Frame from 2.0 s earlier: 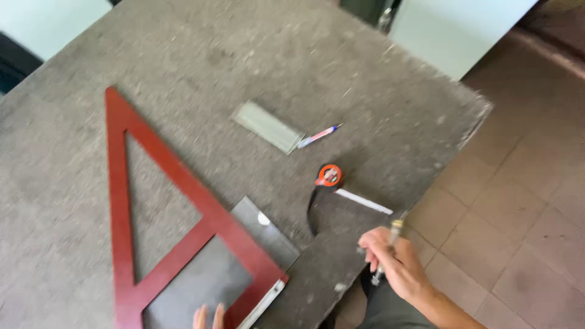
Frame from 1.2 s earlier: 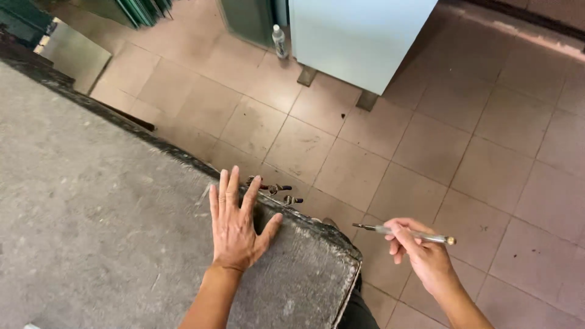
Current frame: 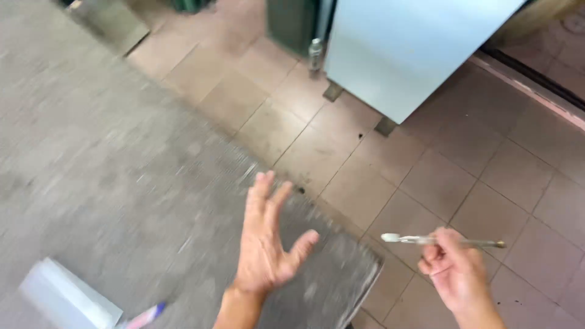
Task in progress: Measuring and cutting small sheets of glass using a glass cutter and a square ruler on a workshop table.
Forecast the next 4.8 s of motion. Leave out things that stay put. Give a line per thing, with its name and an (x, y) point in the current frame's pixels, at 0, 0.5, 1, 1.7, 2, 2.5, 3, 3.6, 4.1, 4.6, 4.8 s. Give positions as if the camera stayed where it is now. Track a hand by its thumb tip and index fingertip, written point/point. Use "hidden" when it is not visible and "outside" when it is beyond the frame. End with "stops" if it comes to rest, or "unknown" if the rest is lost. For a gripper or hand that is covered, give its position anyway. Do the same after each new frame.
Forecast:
glass cutter with brass cap: (442, 241) outside outside outside outside outside outside outside stops
left hand: (315, 241)/(286, 191) outside outside outside outside outside outside outside outside outside outside
right hand: (445, 234)/(435, 239) outside outside outside outside outside outside outside outside outside outside

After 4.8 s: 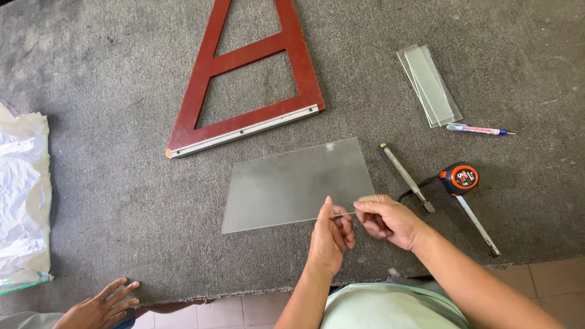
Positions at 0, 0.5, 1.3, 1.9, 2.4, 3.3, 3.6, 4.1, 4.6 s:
clear glass sheet: (300, 186) (286, 191) (286, 196) (290, 189) stops
narrow glass strip: hidden (360, 173) (420, 87) stops
orange and black tape measure: (460, 178) (460, 178) (460, 178) (460, 178) (460, 178) (333, 243) (312, 246) (285, 184) (282, 162)
white and blue marker pen: (478, 130) (478, 130) (463, 135) (452, 138) (455, 174) (375, 236) (380, 201) (351, 159) (360, 159)
left hand: (327, 199)/(343, 217) (332, 197)/(346, 215) (338, 220)/(351, 237) (337, 224)/(336, 231) (336, 224)/(333, 229) (311, 219)/(327, 220) (307, 248)/(316, 236) (292, 182)/(283, 182) (288, 158)/(276, 155)
right hand: (358, 204)/(366, 220) (368, 198)/(371, 214) (425, 116)/(433, 129) (467, 149)/(476, 140) (433, 185)/(452, 163) (346, 239)/(361, 224) (360, 202)/(373, 192) (336, 162)/(346, 156) (350, 151)/(351, 144)

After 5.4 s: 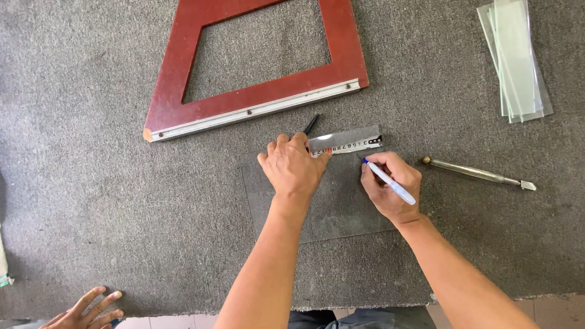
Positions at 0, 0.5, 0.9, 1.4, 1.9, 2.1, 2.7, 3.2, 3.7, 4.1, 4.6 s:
red triangular square ruler: (258, 93) (258, 93) (258, 93) (258, 93) (258, 93) (258, 93) (258, 93) (258, 93) (258, 93) (258, 93) (270, 3)
glass cutter with brass cap: (478, 173) (478, 173) (478, 173) (478, 173) (478, 173) (478, 173) (478, 173) (478, 173) (478, 173) (478, 173) (465, 186)
orange and black tape measure: (302, 151) (302, 151) (303, 150) (309, 173) (323, 225) (326, 229) (329, 230) (329, 229) (348, 225) (446, 139) (508, 142)
white and blue marker pen: (388, 181) (386, 178) (387, 176) (453, 251) (430, 280) (426, 278) (418, 269) (418, 268) (506, 266) (537, 166) (572, 170)
left hand: (331, 154)/(306, 149) (332, 154)/(306, 149) (333, 154)/(308, 150) (336, 179)/(312, 173) (347, 226)/(323, 224) (347, 229)/(323, 227) (349, 228)/(326, 224) (349, 228)/(326, 223) (361, 196)/(340, 210) (462, 127)/(425, 126) (311, 121)/(284, 79)
right hand: (365, 163)/(370, 160) (363, 161)/(368, 158) (365, 159)/(369, 158) (417, 222)/(424, 217) (401, 251)/(406, 246) (396, 246)/(401, 242) (390, 240)/(394, 237) (389, 239)/(394, 236) (486, 233)/(488, 221) (529, 172)/(550, 163) (477, 197)/(482, 186)

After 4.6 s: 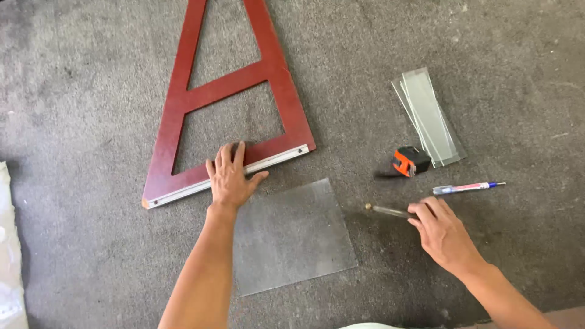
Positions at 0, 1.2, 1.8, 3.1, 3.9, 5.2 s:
red triangular square ruler: (225, 86) (243, 212) (243, 209) (236, 213) (234, 209) (240, 215)
glass cutter with brass cap: (398, 213) (365, 266) (357, 264) (386, 247) (323, 223) (406, 302)
left hand: (270, 170)/(243, 139) (286, 309)/(274, 273) (286, 306)/(270, 274) (330, 303)/(315, 242) (329, 300)/(315, 240) (300, 309)/(282, 265)
right hand: (412, 221)/(413, 211) (347, 281)/(345, 283) (344, 277)/(344, 283) (375, 235)/(370, 225) (318, 204)/(326, 208) (394, 287)/(394, 286)

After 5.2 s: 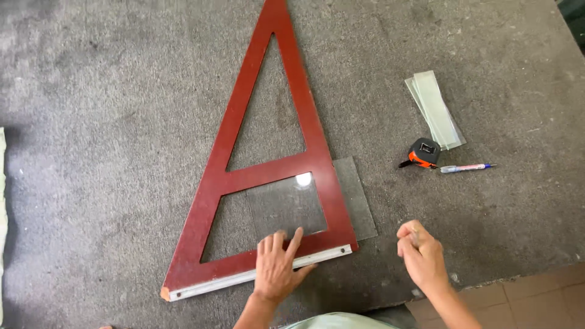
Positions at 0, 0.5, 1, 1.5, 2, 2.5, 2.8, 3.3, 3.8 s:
red triangular square ruler: (267, 173) (243, 73) (243, 60) stops
glass cutter with brass cap: (416, 239) (420, 183) (420, 189) stops
clear glass sheet: (309, 205) (309, 205) (311, 194) (317, 196) (318, 204) (298, 211) (309, 192) stops
narrow glass strip: hidden hidden hidden hidden hidden (406, 115) (444, 100) (440, 91) (440, 91)
orange and black tape measure: (424, 153) (424, 153) (424, 153) (424, 153) (424, 153) (424, 153) (424, 153) (424, 153) (397, 156)
white and blue marker pen: (466, 168) (466, 168) (466, 168) (466, 168) (466, 168) (466, 168) (466, 168) (454, 158) (513, 162)
left hand: (316, 262)/(301, 221) (281, 161)/(278, 126) (317, 232)/(323, 240) (309, 225)/(320, 227) (329, 219)/(343, 237) (326, 224)/(341, 241) (340, 240)/(349, 253) (429, 169)/(397, 144) (403, 148)/(381, 151)
right hand: (399, 239)/(399, 238) (395, 198)/(400, 186) (357, 217)/(366, 209) (355, 224)/(365, 237) (356, 223)/(364, 237) (409, 163)/(413, 179) (441, 124)/(439, 138) (459, 166)/(459, 158) (483, 166)/(481, 161)

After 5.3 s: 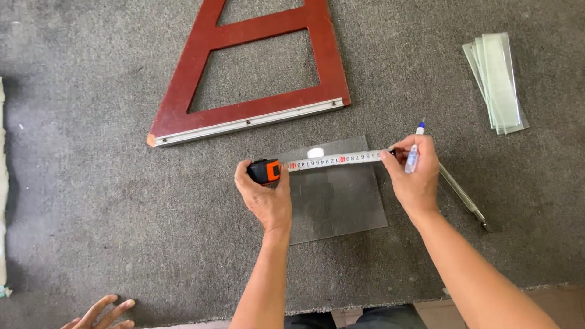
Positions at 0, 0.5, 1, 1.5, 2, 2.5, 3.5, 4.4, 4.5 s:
orange and black tape measure: (264, 171) (266, 173) (265, 173) (266, 172) (266, 170) (266, 170) (277, 216) stops
white and blue marker pen: (415, 148) (389, 128) (399, 157) (388, 156) (386, 152) (384, 152) (446, 267) (421, 228) (420, 228)
left hand: (284, 168)/(246, 162) (286, 167)/(251, 164) (287, 169)/(249, 164) (290, 168)/(250, 163) (289, 167)/(249, 164) (290, 167)/(250, 163) (298, 208)/(263, 207) stops
right hand: (382, 154)/(399, 148) (362, 148)/(377, 140) (382, 169)/(386, 162) (361, 164)/(363, 161) (358, 162)/(361, 159) (359, 161)/(362, 160) (403, 244)/(405, 238) (380, 214)/(384, 209) (379, 214)/(384, 209)

